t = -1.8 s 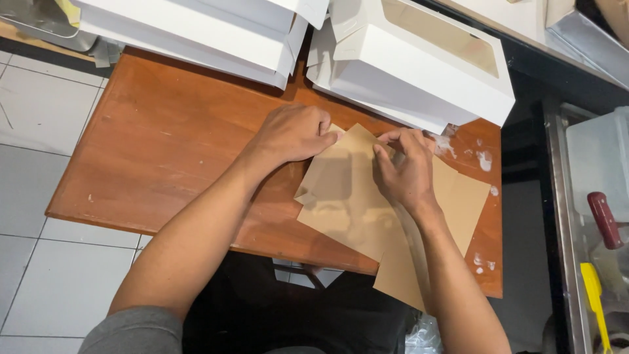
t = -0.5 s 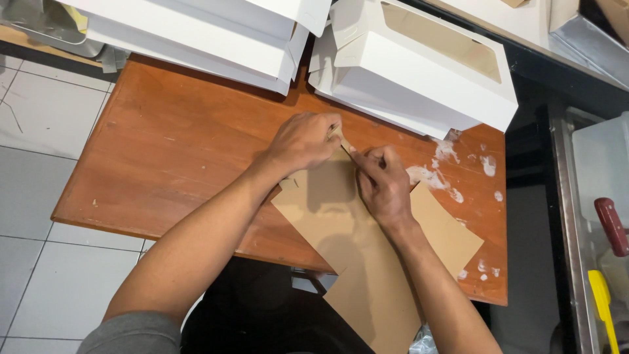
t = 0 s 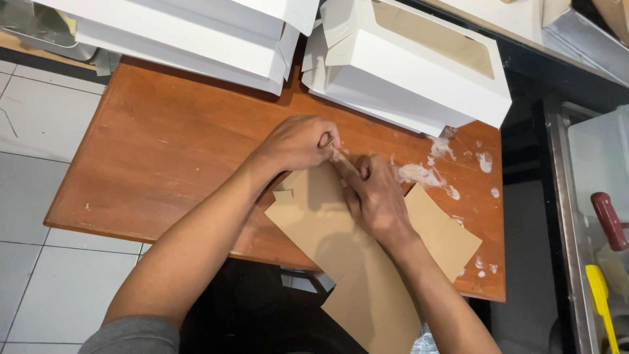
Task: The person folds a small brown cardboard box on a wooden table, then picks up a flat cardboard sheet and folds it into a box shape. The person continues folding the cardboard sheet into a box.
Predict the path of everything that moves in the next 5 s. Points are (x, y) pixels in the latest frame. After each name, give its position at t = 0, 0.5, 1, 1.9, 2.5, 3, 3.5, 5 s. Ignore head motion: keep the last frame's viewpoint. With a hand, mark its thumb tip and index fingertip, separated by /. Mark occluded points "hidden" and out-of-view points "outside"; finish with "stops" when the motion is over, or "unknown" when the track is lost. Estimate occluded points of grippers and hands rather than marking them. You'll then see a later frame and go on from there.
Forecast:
brown cardboard box blank: (370, 232) (368, 234) (367, 237) (375, 237) (374, 236) (378, 224) (367, 235) (382, 253)
left hand: (331, 153)/(334, 149) (326, 162)/(336, 158) (328, 167)/(345, 163) (338, 163)/(341, 171) (347, 160)/(342, 166) (344, 152)/(339, 162) (329, 159)/(327, 168) (329, 113)/(333, 127)
right hand: (345, 183)/(338, 164) (360, 175)/(352, 160) (354, 192)/(356, 177) (356, 179)/(355, 183) (359, 179)/(353, 179) (361, 171)/(354, 174) (353, 187)/(354, 188) (428, 192)/(421, 184)

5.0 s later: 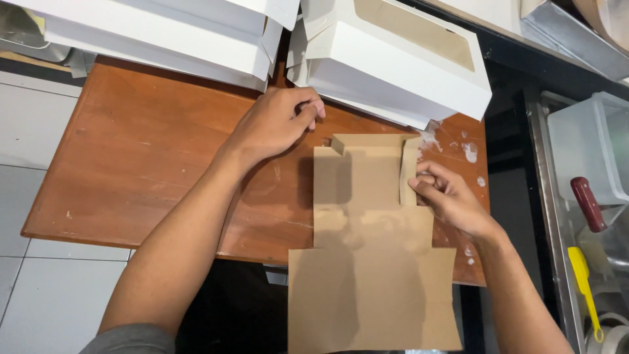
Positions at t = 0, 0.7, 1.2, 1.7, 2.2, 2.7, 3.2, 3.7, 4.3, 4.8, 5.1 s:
brown cardboard box blank: (371, 246) (308, 238) (287, 231) (275, 207) (272, 194) (276, 191) (277, 190) (277, 189) (279, 190) (288, 208) (308, 217)
left hand: (312, 107)/(317, 122) (324, 163)/(343, 139) (336, 153)/(401, 152) (350, 150)/(372, 151) (332, 155)/(330, 154) (337, 158)/(337, 164) (334, 179)/(334, 174) (334, 174)/(339, 168) (344, 177)/(352, 156) (347, 177)/(351, 158) (363, 151)/(357, 157)
right hand: (414, 183)/(407, 176) (395, 222)/(391, 207) (435, 229)/(413, 194) (387, 177)/(381, 143) (368, 162)/(370, 153) (367, 167)/(360, 166) (359, 189)/(357, 175) (369, 184)/(361, 170) (401, 196)/(406, 162) (381, 229)/(393, 223) (407, 201)/(410, 200)

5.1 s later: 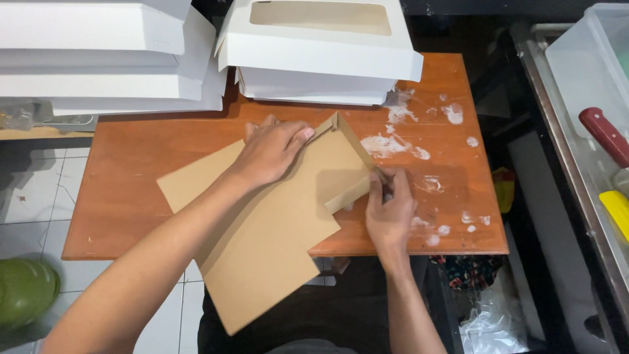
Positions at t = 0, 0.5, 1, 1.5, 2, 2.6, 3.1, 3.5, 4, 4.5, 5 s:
brown cardboard box blank: (275, 208) (311, 221) (323, 216) (312, 228) (305, 234) (311, 227) (299, 225) (286, 226) (280, 216) (288, 205) (289, 205)
left hand: (308, 138)/(311, 145) (282, 144)/(281, 139) (285, 172)/(286, 160) (288, 178)/(279, 170) (267, 169)/(295, 167) (307, 173)/(312, 171) (301, 164)/(307, 164) (288, 162)/(297, 161) (281, 151)/(284, 158) (274, 139)/(274, 147) (268, 139)/(268, 148)
right hand: (375, 177)/(378, 175) (353, 159)/(350, 143) (343, 166)/(342, 157) (346, 178)/(345, 172) (349, 176)/(341, 186) (365, 169)/(340, 170) (328, 165)/(326, 161) (306, 160)/(310, 166) (304, 152)/(313, 159) (321, 140)/(331, 158) (315, 136)/(319, 149)

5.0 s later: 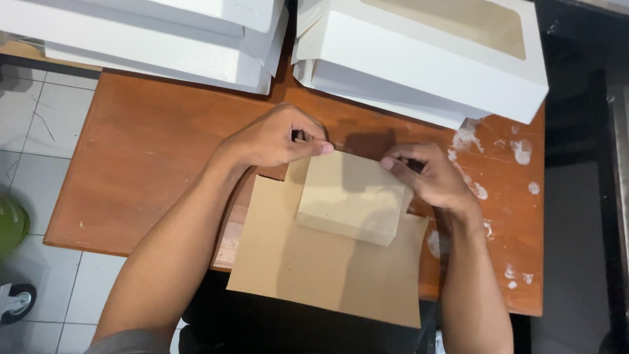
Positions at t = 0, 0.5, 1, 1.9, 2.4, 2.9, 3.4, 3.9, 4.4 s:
brown cardboard box blank: (334, 234) (337, 231) (340, 233) (370, 238) (378, 245) (400, 252) (381, 250) (388, 248) (391, 246)
left hand: (324, 149)/(321, 160) (306, 164)/(340, 144) (313, 165)/(338, 155) (342, 168)/(327, 170) (330, 170)/(352, 116) (335, 164)/(317, 164) (324, 198)/(334, 200) (351, 213)/(349, 210) (351, 216)/(353, 215)
right hand: (381, 158)/(382, 174) (388, 156)/(384, 169) (389, 148)/(377, 166) (414, 225)/(427, 216) (407, 203)/(418, 193) (389, 194)/(384, 199) (378, 216)/(372, 207) (374, 231)/(375, 203) (378, 236)/(382, 206)

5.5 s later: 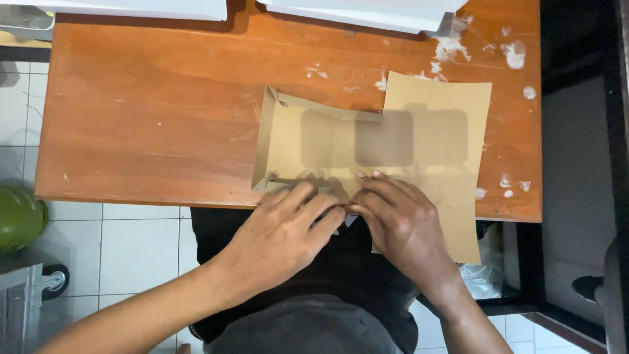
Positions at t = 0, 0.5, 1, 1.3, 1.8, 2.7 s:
brown cardboard box blank: (378, 162) (378, 158) (377, 160) (376, 163) (371, 199) (345, 178)
left hand: (325, 214)/(332, 212) (318, 208)/(335, 183) (334, 229)/(342, 196) (337, 234)/(356, 205) (306, 229)/(334, 203) (293, 173)/(306, 150)
right hand: (350, 203)/(359, 200) (369, 194)/(361, 195) (347, 233)/(353, 201) (402, 217)/(397, 184) (432, 177)/(425, 147) (355, 197)/(387, 161)

